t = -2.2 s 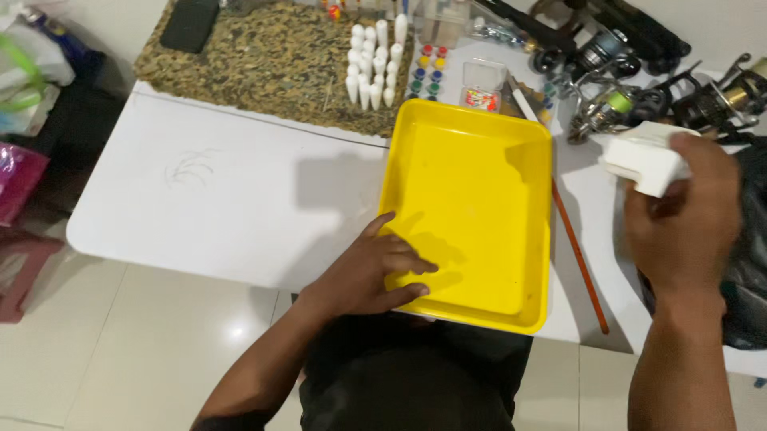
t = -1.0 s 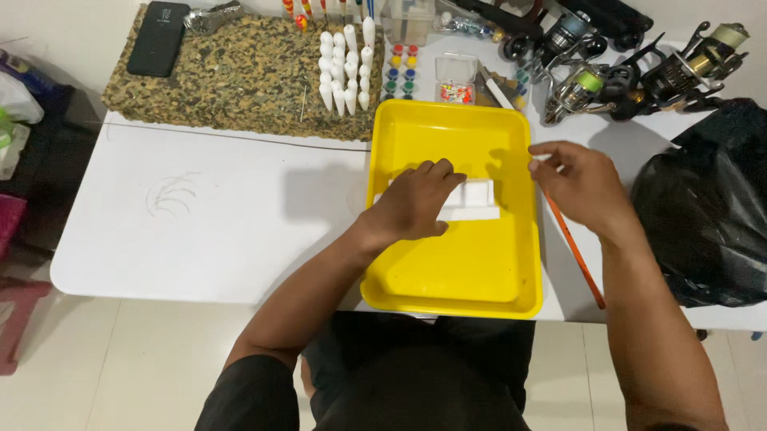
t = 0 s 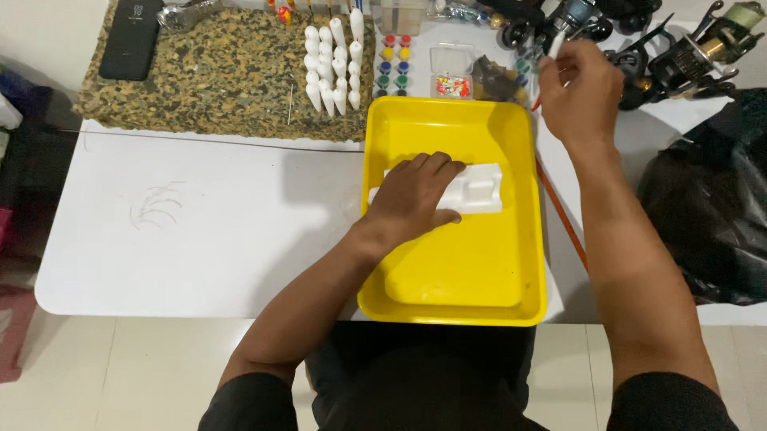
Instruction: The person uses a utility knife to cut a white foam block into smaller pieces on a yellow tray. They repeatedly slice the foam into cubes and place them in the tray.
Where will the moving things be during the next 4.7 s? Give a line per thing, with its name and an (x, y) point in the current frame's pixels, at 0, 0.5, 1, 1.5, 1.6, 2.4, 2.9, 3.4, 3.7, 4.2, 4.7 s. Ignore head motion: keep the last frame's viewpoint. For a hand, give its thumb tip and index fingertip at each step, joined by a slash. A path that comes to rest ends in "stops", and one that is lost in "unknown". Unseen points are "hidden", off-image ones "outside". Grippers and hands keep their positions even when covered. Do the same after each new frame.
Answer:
white utility knife: (551, 54) (563, 204) (518, 239) (502, 229) (502, 228) (500, 227) stops
metal knife blade: hidden (547, 164) (500, 199) (486, 190) stops
left hand: (456, 219)/(461, 167) (447, 218)/(460, 173) (465, 214)/(466, 174) (467, 206)/(466, 174) stops
right hand: (546, 58)/(557, 60) (565, 214)/(559, 197) (512, 256)/(517, 226) (494, 245)/(495, 217) stops

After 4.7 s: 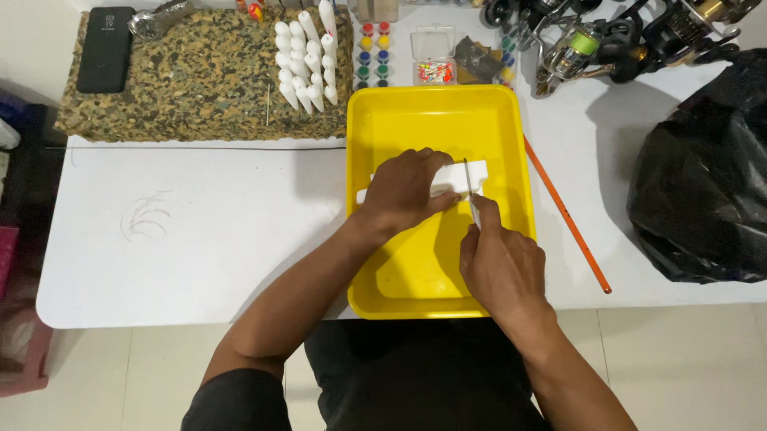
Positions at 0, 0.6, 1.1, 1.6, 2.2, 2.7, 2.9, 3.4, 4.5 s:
white utility knife: (476, 213) (478, 217) (478, 214) (478, 215) (493, 232) (494, 206) (479, 197) (474, 179) (513, 228)
left hand: (453, 193)/(450, 163) (452, 193)/(449, 164) (452, 190)/(452, 163) (450, 193)/(452, 164) (450, 187)/(451, 158) (449, 187)/(449, 160) (449, 189)/(450, 160) (446, 188)/(447, 162) (478, 201)/(482, 203)
right hand: (478, 231)/(477, 202) (482, 234)/(480, 209) (480, 228)/(479, 205) (481, 229)/(478, 207) (498, 248)/(493, 221) (473, 213)/(483, 207) (473, 206)/(482, 212) (475, 191)/(482, 197) (482, 223)/(478, 227)

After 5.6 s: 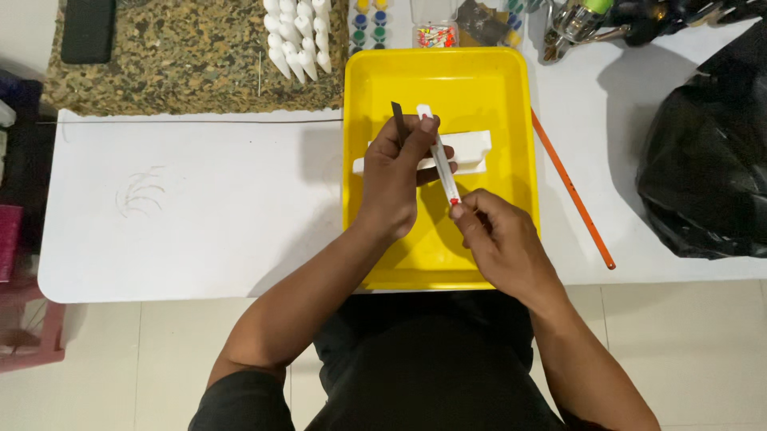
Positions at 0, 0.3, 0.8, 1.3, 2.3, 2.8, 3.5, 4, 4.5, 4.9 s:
white utility knife: (441, 158) (436, 156) (406, 110) (457, 178) (446, 177) (393, 131) (447, 211) (460, 224) (431, 193) (409, 204)
metal knife blade: (399, 122) (393, 116) (355, 85) (426, 138) (400, 150) (342, 109) (442, 168) (487, 168) (534, 169) (498, 207)
red knife end cap: (455, 204) (450, 204) (443, 221) (494, 211) hidden hidden (506, 191) (530, 183) (557, 175) (533, 207)
small red knife slider: hidden hidden hidden hidden (446, 180) (452, 193) (463, 163) (456, 171) (450, 179) (444, 185)
left hand: (430, 121)/(432, 131) (424, 114)/(426, 126) (378, 73)/(398, 64) (460, 146)/(462, 142) (434, 143)/(435, 143) (371, 101)/(377, 104) (453, 181)/(463, 181) (470, 201)/(473, 206) (456, 203)/(458, 191) (452, 199)/(445, 163)
right hand: (454, 207)/(456, 220) (454, 205)/(452, 220) (444, 234)/(448, 253) (511, 223)/(492, 200) (450, 196)/(445, 183) (454, 215)/(446, 207) (463, 189)/(489, 180) (466, 187)/(461, 170) (555, 142)/(559, 140) (496, 195)/(499, 186)

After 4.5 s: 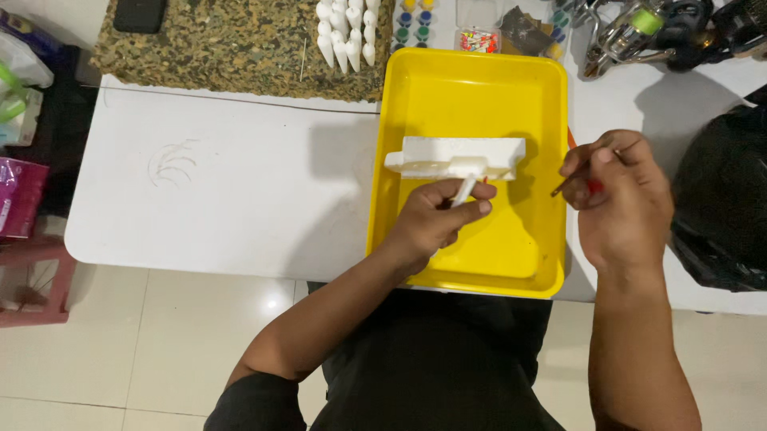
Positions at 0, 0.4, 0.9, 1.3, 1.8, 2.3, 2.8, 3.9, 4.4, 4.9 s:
white utility knife: (463, 193) (441, 200) (461, 195) (475, 200) (464, 197) (441, 181) (436, 164) (447, 175) (456, 186) (479, 200)
metal knife blade: (570, 178) (530, 213) (544, 199) (530, 200) (502, 157) (524, 180) (495, 231) (502, 217) (503, 217) (524, 237)
red knife end cap: (594, 187) (566, 216) (560, 217) (555, 217) (549, 218) hidden hidden hidden hidden (535, 179)
small red knife slider: (485, 179) (479, 185) (502, 198) (509, 205) (487, 186) (463, 164) (436, 139) hidden hidden hidden
left hand: (487, 205)/(489, 193) (486, 200)/(482, 163) (505, 211)/(498, 201) (516, 218)/(509, 202) (503, 172)/(499, 174) (447, 139)/(455, 144) (419, 125)/(426, 126) (436, 143)/(443, 151) (440, 153)/(447, 156) (472, 166)/(482, 170)
right hand: (596, 154)/(600, 152) (530, 200)/(533, 192) (567, 176)/(569, 175) (541, 183)/(551, 183) (506, 202)/(510, 200) (536, 212)/(538, 215) (517, 258)/(521, 263) (525, 234)/(522, 237) (531, 225)/(516, 221) (476, 181)/(476, 171)

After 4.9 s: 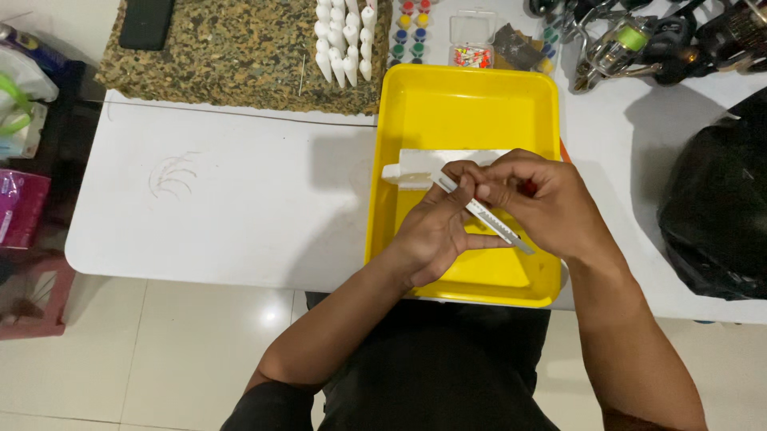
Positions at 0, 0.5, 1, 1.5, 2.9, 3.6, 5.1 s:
white utility knife: (475, 208) (478, 207) (451, 182) (445, 174) (445, 178) (443, 178) (453, 188)
metal knife blade: (519, 244) (523, 242) (510, 212) (513, 202) (511, 202) (508, 202) (479, 201)
red knife end cap: (529, 188) (540, 185) (584, 207) (585, 229) (569, 225) (567, 225) (556, 227)
small red knife slider: hidden (490, 180) (534, 195) (534, 213) (525, 210) (523, 210) (513, 213)
left hand: (467, 175)/(477, 179) (470, 174)/(489, 163) (434, 154)/(442, 117) (421, 149)/(428, 106) (432, 153)/(422, 107) (429, 153)/(420, 107) (441, 166)/(430, 116)
right hand: (472, 190)/(471, 181) (489, 191)/(489, 182) (528, 205)/(542, 195) (527, 216)/(537, 210) (523, 215)/(533, 209) (523, 215)/(534, 209) (514, 221)/(518, 209)

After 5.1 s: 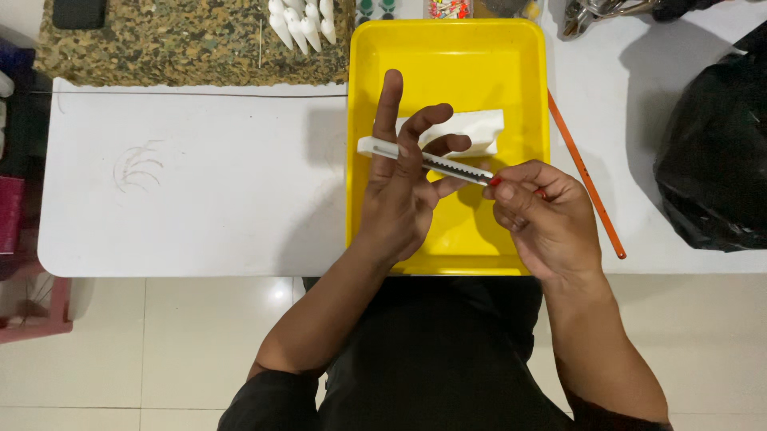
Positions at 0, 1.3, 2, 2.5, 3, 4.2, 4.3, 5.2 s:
white utility knife: (424, 162) (441, 165) (438, 157) (434, 161) (436, 163) (458, 177) (458, 176) (473, 189)
metal knife blade: (455, 172) (419, 154) (390, 133) (378, 134) (383, 133) (403, 137) (401, 135) (455, 127)
red knife end cap: (541, 194) (526, 197) (532, 188) (515, 186) (486, 197) (505, 211) (505, 210) (486, 247)
small red knife slider: (495, 182) (471, 181) (458, 167) (448, 171) (453, 174) (468, 185) (468, 184) (477, 203)
left hand: (407, 139)/(395, 81) (440, 150)/(439, 104) (423, 131)/(433, 94) (419, 136)/(423, 88) (429, 140)/(437, 92) (444, 150)/(468, 119) (448, 150)/(469, 115) (478, 166)/(511, 147)
right hand: (496, 191)/(499, 177) (479, 181)/(489, 177) (538, 181)/(531, 156) (493, 202)/(499, 161) (482, 205)/(485, 157) (505, 218)/(495, 188) (505, 216)/(495, 186) (479, 208)/(461, 206)

